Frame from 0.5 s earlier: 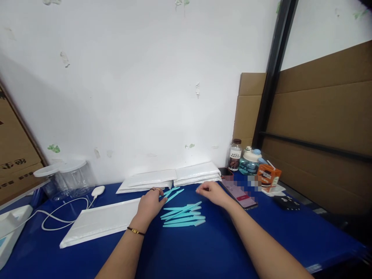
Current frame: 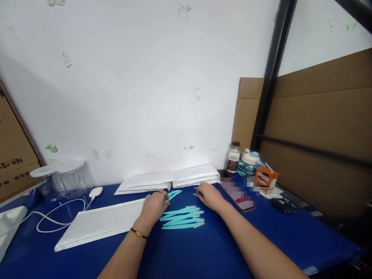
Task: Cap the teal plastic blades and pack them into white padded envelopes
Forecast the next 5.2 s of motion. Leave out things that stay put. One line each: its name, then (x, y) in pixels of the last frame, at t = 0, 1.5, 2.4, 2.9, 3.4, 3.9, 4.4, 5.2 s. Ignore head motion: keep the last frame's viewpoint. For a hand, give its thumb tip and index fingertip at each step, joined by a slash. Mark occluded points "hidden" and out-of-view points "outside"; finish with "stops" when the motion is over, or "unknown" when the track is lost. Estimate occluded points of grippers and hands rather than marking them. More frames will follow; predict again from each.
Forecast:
teal plastic blade: (173, 196) (183, 206) stops
teal plastic blade: (172, 193) (168, 194) (181, 201) stops
left hand: (167, 202)/(167, 201) (161, 200)/(161, 199) (173, 203)/(177, 203) (175, 203)/(177, 203) (164, 199)/(166, 197) (168, 200)/(170, 201) (169, 200)/(171, 201) (172, 201)/(175, 201)
right hand: (199, 195)/(198, 195) (205, 189)/(201, 187) (197, 200)/(195, 197) (195, 201)/(192, 198) (200, 192)/(198, 191) (201, 194)/(194, 194) (199, 192)/(197, 193) (196, 198)/(193, 198)

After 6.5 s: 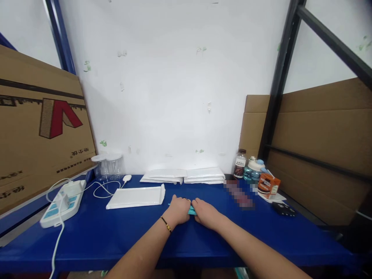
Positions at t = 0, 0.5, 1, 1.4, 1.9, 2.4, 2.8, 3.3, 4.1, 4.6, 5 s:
white padded envelope: (136, 197) (136, 197) (140, 201) (157, 197) (173, 196) (176, 193) (181, 189) (177, 184) (204, 171) stops
white padded envelope: (163, 174) (163, 174) (163, 174) (163, 174) (163, 174) (163, 174) (163, 174) (163, 174) (163, 174) (166, 171) (160, 198)
bunch of teal plastic blades: (191, 210) (190, 207) (190, 195) (188, 195) (187, 177) hidden hidden hidden hidden hidden hidden
left hand: (187, 213)/(188, 209) (167, 216)/(173, 183) (148, 213)/(156, 196) (160, 206)/(167, 194) (185, 191)/(184, 175) (185, 192)/(184, 176) (180, 193)/(180, 181) (167, 190)/(162, 181) (159, 192)/(159, 187) (163, 194)/(162, 190) (151, 188)/(156, 190)
right hand: (197, 214)/(194, 209) (201, 213)/(197, 209) (201, 200)/(199, 198) (204, 193)/(199, 192) (185, 169)/(186, 170) (195, 171)/(181, 170) (190, 176)/(187, 172) (188, 163)/(194, 170) (214, 166)/(218, 165) (179, 170)/(179, 171) (183, 194)/(177, 194)

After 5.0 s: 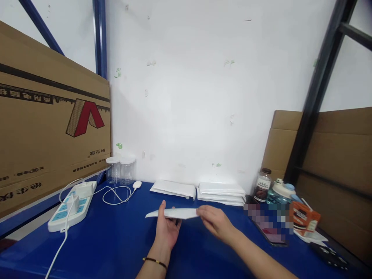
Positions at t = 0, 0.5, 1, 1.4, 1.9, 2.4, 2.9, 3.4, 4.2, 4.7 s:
white padded envelope: (173, 213) (188, 207) (193, 196) (180, 196) (147, 180) (148, 208) stops
bunch of teal plastic blades: hidden hidden (225, 220) (217, 218) (209, 218) (218, 215) (223, 216) (227, 215) stops
teal plastic blade: hidden hidden hidden hidden (188, 223) (188, 223) (198, 225) (212, 236) (209, 204) (204, 202)
left hand: (166, 201)/(170, 203) (171, 192)/(170, 191) (183, 178)/(179, 173) (171, 177)/(172, 175) (149, 168)/(147, 163) (172, 222)/(173, 198) (197, 227)/(196, 227) (210, 232)/(210, 237) (204, 203)/(205, 205) (197, 200)/(198, 199)
right hand: (204, 215)/(196, 213) (217, 223)/(206, 221) (220, 217)/(213, 207) (205, 225)/(202, 210) (206, 224)/(202, 212) (214, 221)/(209, 211) (223, 212)/(220, 211) (223, 240)/(222, 239) (219, 207)/(216, 207) (224, 205)/(222, 205)

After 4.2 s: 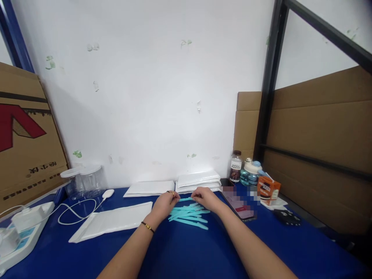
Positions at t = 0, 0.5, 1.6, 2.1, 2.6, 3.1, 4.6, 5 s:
teal plastic blade: hidden hidden (183, 209) (184, 204) (175, 202) hidden hidden hidden
teal plastic blade: hidden hidden hidden (186, 213) (186, 212) (185, 202) hidden hidden
teal plastic blade: hidden hidden hidden hidden hidden (186, 213) (186, 204) (180, 202)
right hand: (194, 200)/(191, 201) (201, 197)/(199, 197) (194, 202)/(195, 202) (192, 204)/(193, 206) (202, 210)/(200, 205) (199, 203)/(197, 205) (198, 204)/(196, 205) (197, 210)/(197, 209)

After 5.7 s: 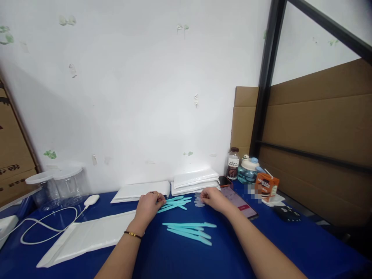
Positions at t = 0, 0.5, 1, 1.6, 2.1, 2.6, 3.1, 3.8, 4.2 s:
teal plastic blade: (191, 225) (192, 220) (170, 203) hidden hidden hidden hidden hidden hidden
teal plastic blade: hidden (187, 226) (187, 226) (185, 216) (175, 204) hidden hidden hidden hidden
teal plastic blade: hidden (191, 232) (191, 232) (191, 232) (191, 232) (189, 226) (175, 203) hidden hidden
teal plastic blade: (190, 236) (190, 236) (190, 236) (190, 236) (190, 236) (190, 236) (190, 236) (178, 209) hidden
left hand: (165, 202)/(165, 202) (184, 219)/(182, 219) (165, 204)/(166, 200) (179, 216)/(179, 219) (174, 207)/(173, 205) (183, 225)/(181, 225) (173, 208)/(172, 203) (174, 213)/(172, 214) (172, 204)/(171, 207)
right hand: (204, 201)/(202, 202) (206, 225)/(204, 220) (204, 199)/(202, 197) (194, 220)/(194, 217) (200, 204)/(200, 205) (203, 233)/(201, 228) (200, 204)/(201, 205) (204, 214)/(205, 216) (192, 212)/(195, 211)

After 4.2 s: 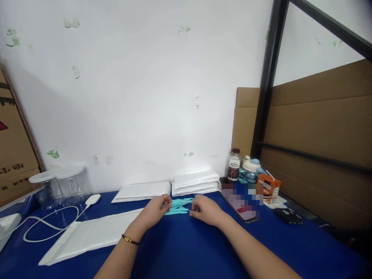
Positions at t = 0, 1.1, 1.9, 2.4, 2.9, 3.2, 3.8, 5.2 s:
teal plastic blade: (177, 211) (186, 218) (180, 238) stops
teal plastic blade: hidden hidden (178, 210) (181, 210) (182, 210) (183, 213) (179, 232) (179, 232)
teal plastic blade: hidden hidden hidden hidden hidden hidden (176, 211) (180, 224)
clear plastic blade cap: (191, 212) (191, 218) (197, 238) stops
clear plastic blade cap: hidden hidden (204, 200) (197, 203) (193, 209) (190, 212) (196, 233) (196, 233)
clear plastic blade cap: hidden hidden hidden hidden hidden hidden (202, 201) (195, 221)
left hand: (172, 205)/(171, 207) (182, 217)/(178, 225) (170, 210)/(172, 210) (174, 221)/(174, 219) (176, 213)/(174, 215) (178, 214)/(175, 215) (172, 215)/(173, 211) (174, 213)/(175, 210)
right hand: (193, 212)/(195, 211) (193, 223)/(192, 220) (209, 205)/(208, 207) (199, 203)/(199, 204) (196, 212)/(197, 213) (195, 214)/(195, 216) (206, 206)/(203, 207) (203, 203)/(200, 205)

